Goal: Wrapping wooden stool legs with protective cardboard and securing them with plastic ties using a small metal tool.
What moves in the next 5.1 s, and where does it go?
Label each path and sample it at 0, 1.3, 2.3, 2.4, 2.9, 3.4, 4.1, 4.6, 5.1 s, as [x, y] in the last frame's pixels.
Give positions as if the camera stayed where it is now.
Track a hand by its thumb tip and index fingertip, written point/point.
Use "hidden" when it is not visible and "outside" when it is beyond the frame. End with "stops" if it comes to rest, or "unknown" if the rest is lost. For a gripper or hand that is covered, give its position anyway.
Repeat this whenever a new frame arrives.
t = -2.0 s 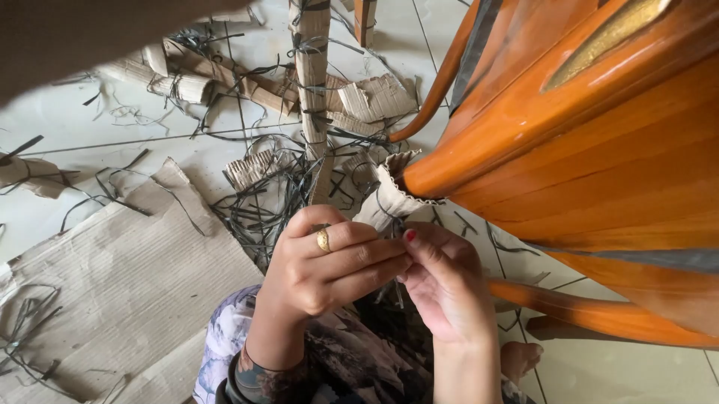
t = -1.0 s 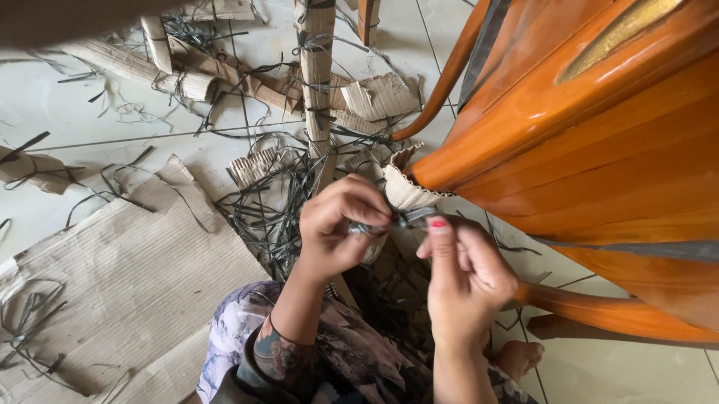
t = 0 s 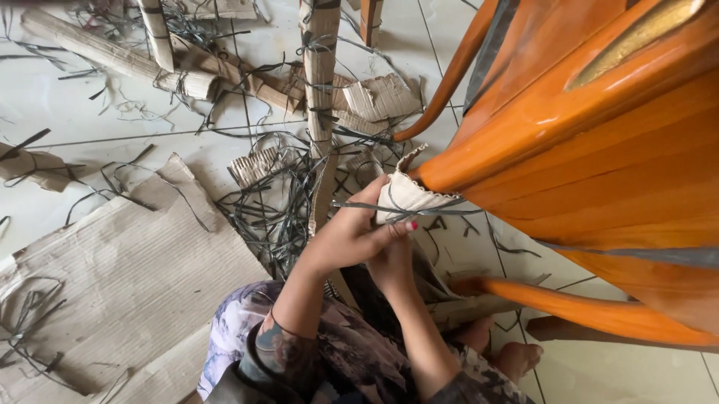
dark plastic tie: hidden [363, 260] [406, 218] [406, 218] [410, 227] [407, 244] [408, 249] [400, 242] [394, 246]
left hand: [416, 231]/[403, 186] [353, 242]/[345, 196] [382, 193]/[396, 177] [379, 193]/[384, 197] [352, 251]/[346, 246] [383, 257]/[401, 244] [391, 238]/[396, 241] [394, 237]/[394, 232] [384, 252]/[387, 256]
right hand: [358, 241]/[387, 201] [376, 269]/[382, 264] [422, 213]/[412, 220] [423, 217]/[415, 226] [423, 235]/[410, 249] [389, 285]/[382, 280] [406, 252]/[420, 231] [402, 246]/[405, 244] [400, 238]/[402, 236]

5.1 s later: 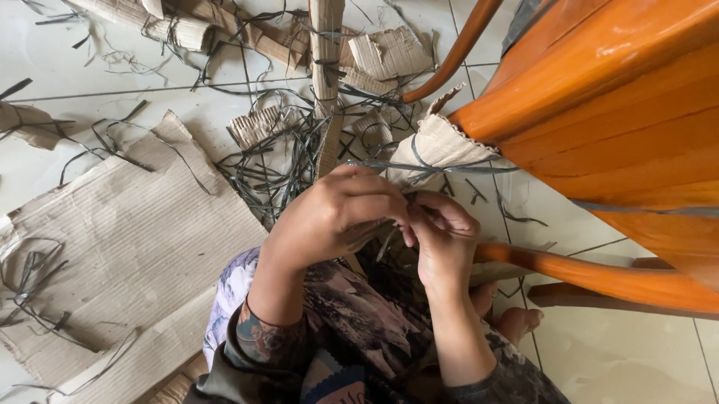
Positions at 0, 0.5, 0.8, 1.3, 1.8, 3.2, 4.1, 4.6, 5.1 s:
dark plastic tie: [404, 213] [402, 209] [406, 208] [410, 213] [409, 209] [395, 182] [396, 191] stops
left hand: [397, 218]/[402, 221] [386, 229]/[402, 235] [386, 226]/[406, 228] [389, 218]/[406, 229] [393, 217]/[402, 223] [367, 185]/[372, 192] [369, 211]/[374, 210] [363, 173]/[379, 175] [339, 158]/[356, 158]
right hand: [409, 206]/[412, 204] [410, 210]/[399, 212] [408, 208]/[408, 206] [435, 201]/[413, 210] [442, 206]/[420, 211] [445, 158]/[422, 165] [453, 197]/[435, 201] [411, 186]/[428, 188] [421, 173]/[432, 179]

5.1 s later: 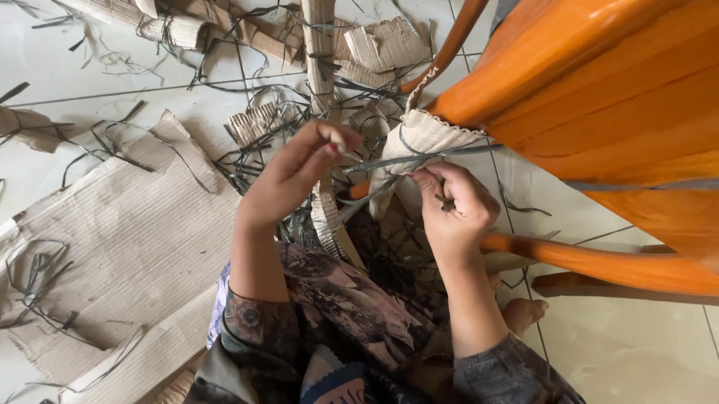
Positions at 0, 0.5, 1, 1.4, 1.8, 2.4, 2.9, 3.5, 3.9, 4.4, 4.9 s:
dark plastic tie: [393, 180] [400, 178] [397, 180] [395, 179] [405, 179] [420, 193] [423, 190] [413, 185] [405, 189] stops
left hand: [332, 152]/[349, 151] [391, 185]/[393, 181] [331, 184]/[343, 146] [388, 183]/[372, 170] [387, 192]/[409, 187] [405, 187]/[401, 181] [412, 197]/[406, 189] [398, 191]/[404, 175] [403, 189]/[402, 183] stops
right hand: [415, 164]/[426, 170] [418, 167]/[421, 170] [419, 167]/[421, 172] [416, 166]/[419, 172] [419, 164]/[417, 171] [415, 166]/[423, 177] [415, 216]/[412, 228] [431, 215]/[458, 193] [418, 182]/[419, 183] [406, 192]/[424, 171] [389, 196]/[409, 187]

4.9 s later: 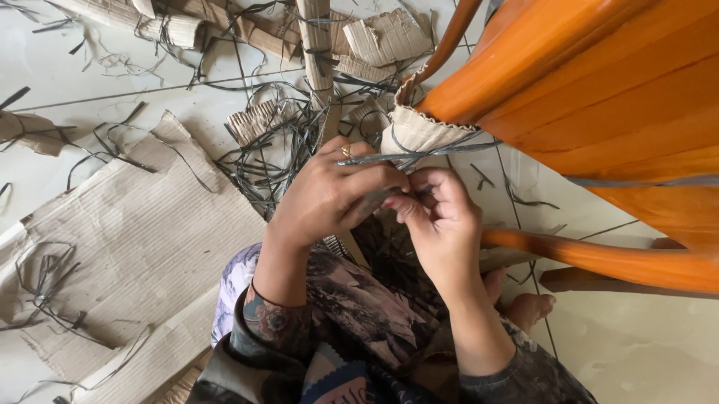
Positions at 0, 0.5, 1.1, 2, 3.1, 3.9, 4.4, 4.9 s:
dark plastic tie: [401, 191] [400, 181] [406, 189] [397, 189] [391, 179] [415, 168] stops
left hand: [398, 190]/[398, 186] [393, 182]/[391, 174] [397, 187]/[397, 180] [401, 202]/[396, 178] [388, 190]/[347, 181] [397, 205]/[381, 142] [420, 166]/[409, 129] [385, 190]/[361, 143]
right hand: [388, 194]/[408, 185] [403, 190]/[405, 183] [422, 192]/[426, 191] [406, 183]/[406, 192] [390, 191]/[393, 190] [381, 202]/[415, 161] [332, 198]/[359, 156] [374, 196]/[387, 159]

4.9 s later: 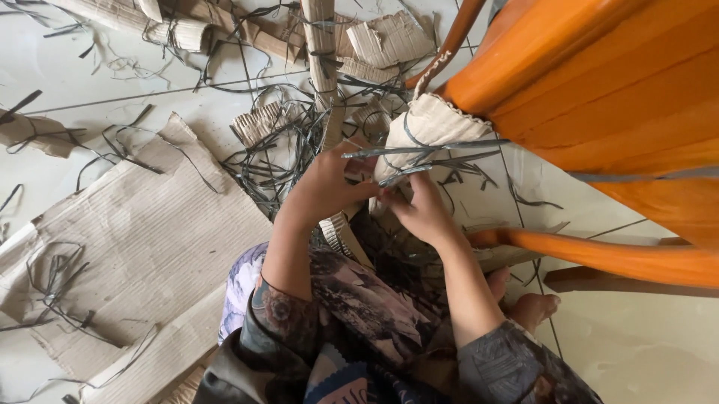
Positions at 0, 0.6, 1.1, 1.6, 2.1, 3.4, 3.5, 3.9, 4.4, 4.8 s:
dark plastic tie: hidden hidden hidden hidden hidden hidden hidden hidden [405, 206] [448, 224]
left hand: [389, 192]/[366, 145] [386, 194]/[368, 170] [380, 180]/[375, 159] [369, 190]/[369, 170] [351, 192]/[353, 168] [360, 169]/[365, 164] [361, 171]/[364, 164] [362, 166]/[360, 168] [358, 170]/[364, 153] [354, 170]/[366, 163]
right hand: [380, 198]/[391, 161] [377, 192]/[391, 185] [383, 189]/[404, 169] [394, 203]/[402, 187] [374, 237]/[376, 235] [382, 243]/[396, 226] [379, 245]/[384, 244] [415, 223]/[413, 217] [427, 213]/[421, 215] [455, 210]/[450, 212]

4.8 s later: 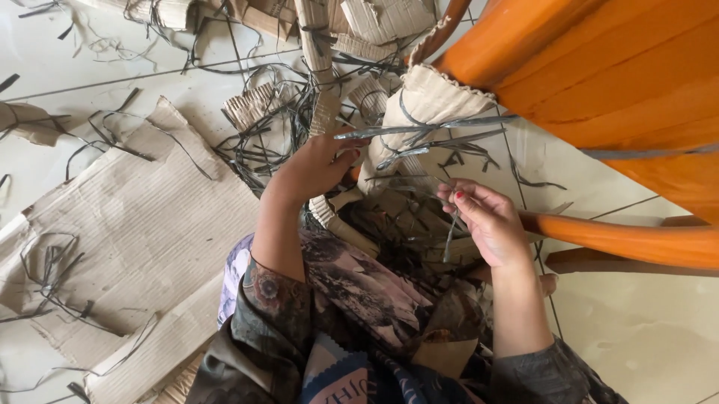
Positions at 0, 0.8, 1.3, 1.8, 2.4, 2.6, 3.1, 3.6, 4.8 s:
left hand: [352, 154]/[364, 146] [356, 153]/[364, 144] [372, 175]/[370, 189] [383, 181]/[386, 188] [374, 196]/[375, 198] [356, 189]/[359, 189] [353, 179]/[352, 184] [349, 171]/[342, 162] [348, 166]/[360, 157]
right hand: [456, 194]/[451, 195] [357, 228]/[367, 211] [405, 199]/[397, 203] [408, 202]/[403, 205] [417, 200]/[411, 205] [424, 201]/[413, 204] [429, 202]/[426, 204] [396, 236]/[396, 201] [461, 192]/[458, 188]

